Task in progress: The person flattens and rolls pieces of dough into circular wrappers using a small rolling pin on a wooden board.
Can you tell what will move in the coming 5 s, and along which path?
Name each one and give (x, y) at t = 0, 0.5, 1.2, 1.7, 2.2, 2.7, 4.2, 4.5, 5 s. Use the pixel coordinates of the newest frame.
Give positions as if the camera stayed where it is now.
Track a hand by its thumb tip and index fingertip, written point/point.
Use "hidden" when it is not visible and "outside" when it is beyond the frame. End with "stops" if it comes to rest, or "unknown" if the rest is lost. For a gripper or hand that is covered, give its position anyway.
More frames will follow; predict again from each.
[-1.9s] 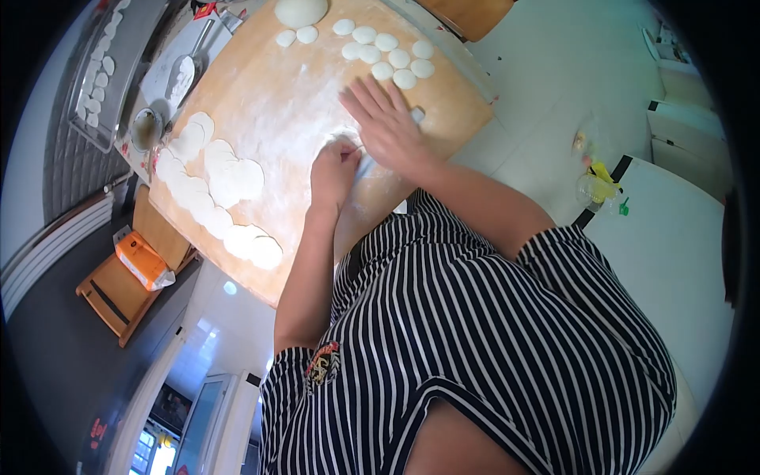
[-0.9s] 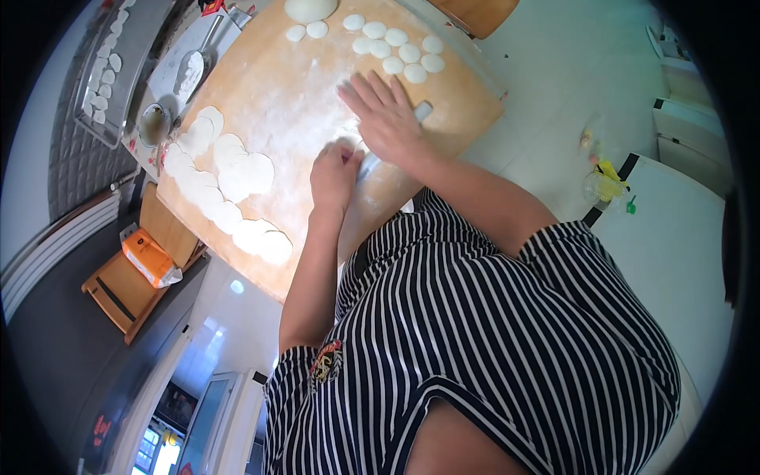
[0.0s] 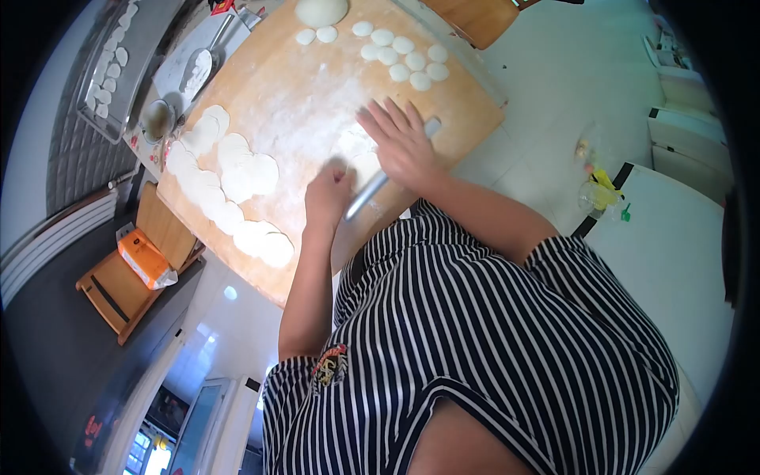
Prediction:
small metal rolling pin: (392, 169) (389, 169) (382, 171) (385, 179) (386, 182) (388, 187) (416, 171) (416, 171) (403, 148)
round white dough piece: (363, 165) (359, 166) (355, 174) (356, 180) (351, 189) (344, 193) (258, 179) stops
round white dough piece: (399, 72) (399, 72) (399, 72) (399, 72) (399, 72) (399, 72) (391, 94) (364, 140) (385, 140)
left hand: (352, 174)/(343, 182) (348, 173)/(340, 177) (341, 173)/(329, 172) (341, 173)/(329, 174) (334, 178)/(323, 175) (325, 183)/(316, 184) (391, 84)/(382, 80) (367, 135)/(357, 130) (383, 140)/(380, 132)
right hand: (384, 143)/(364, 114) (375, 144)/(356, 118) (371, 140)/(357, 110) (376, 152)/(359, 128) (377, 160)/(356, 136) (374, 165)/(355, 146) (421, 156)/(411, 142) (423, 151)/(413, 140) (391, 118)/(381, 99)

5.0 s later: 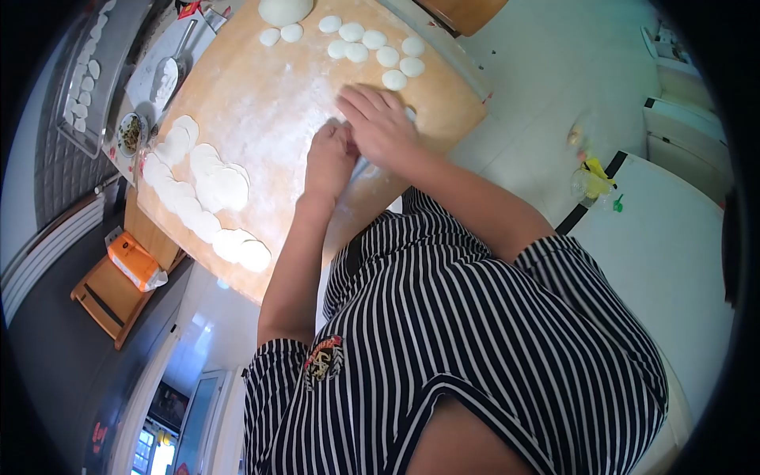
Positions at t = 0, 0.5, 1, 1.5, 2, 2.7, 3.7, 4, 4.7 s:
small metal rolling pin: (372, 154) (371, 161) (371, 165) (367, 171) (367, 178) (363, 179) (349, 174) (367, 191) (345, 189)
round white dough piece: (355, 144) (355, 156) (349, 162) (344, 171) (340, 174) (334, 178) (317, 183) (310, 190) (316, 197)
left hand: (352, 145)/(350, 136) (347, 151)/(340, 149) (341, 156)/(331, 152) (335, 163)/(325, 164) (326, 170)/(318, 170) (320, 184)/(313, 184) (303, 189)/(297, 192) (291, 197)/(290, 198) (303, 203)/(292, 206)
right hand: (359, 122)/(347, 102) (359, 125)/(344, 99) (356, 132)/(345, 105) (353, 140)/(341, 117) (358, 150)/(342, 126) (348, 157)/(327, 132) (315, 153)/(291, 132) (353, 181)/(326, 162) (318, 179)/(299, 160)

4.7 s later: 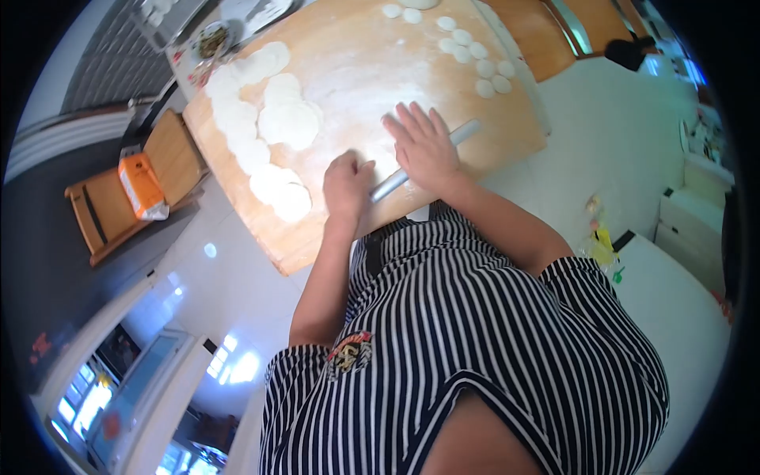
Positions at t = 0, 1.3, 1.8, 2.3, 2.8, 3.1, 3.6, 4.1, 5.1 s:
small metal rolling pin: (422, 160) (484, 155) (462, 150) (460, 148) (449, 138) (454, 144) (453, 145) (447, 146) (436, 145)
round white dough piece: (380, 165) (303, 120) stops
round white dough piece: (484, 88) (447, 130) (446, 141) (444, 144) (430, 140) (430, 145) (429, 146) (421, 146) (406, 149)
left hand: (370, 163)/(356, 164) (446, 128)/(441, 122) (438, 134)/(436, 126) (434, 134)/(426, 131) (422, 135)/(409, 140) (422, 144)/(410, 148) (422, 153)/(413, 158) (414, 154)/(403, 159) (392, 155)/(380, 164)
right hand: (399, 143)/(389, 118) (494, 136)/(488, 122) (465, 115)/(453, 96) (456, 115)/(447, 90) (436, 107)/(426, 79) (439, 117)/(426, 91) (437, 121)/(420, 97) (430, 122)/(412, 96) (406, 121)/(385, 99)

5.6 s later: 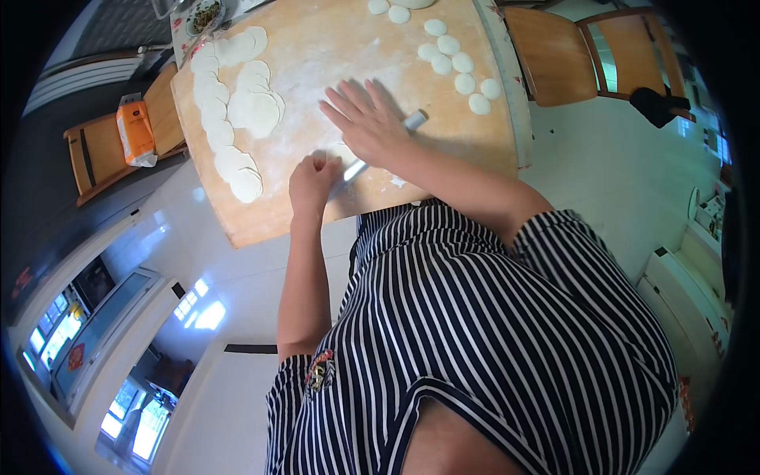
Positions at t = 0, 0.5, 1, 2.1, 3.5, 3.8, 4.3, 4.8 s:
small metal rolling pin: (375, 156) (367, 159) (361, 159) (448, 160) (422, 128) (421, 144) (418, 148) (416, 153)
round white dough piece: (343, 156) (332, 162) (327, 167) (265, 192) stops
round white dough piece: (479, 104) (479, 104) (479, 104) (479, 104) (393, 125) (389, 141) (384, 143) (385, 148)
left hand: (334, 161)/(324, 169) (318, 164)/(310, 171) (317, 173)/(307, 181) (402, 123)/(378, 85) (387, 126)/(388, 115) (384, 139)/(379, 131) (377, 146)/(369, 145) (372, 146)/(367, 150)
right hand: (349, 129)/(324, 105) (335, 131)/(312, 107) (328, 142)/(304, 120) (458, 167)/(445, 150) (396, 104)/(394, 95) (405, 121)/(400, 88) (397, 125)/(395, 96) (402, 132)/(398, 101)

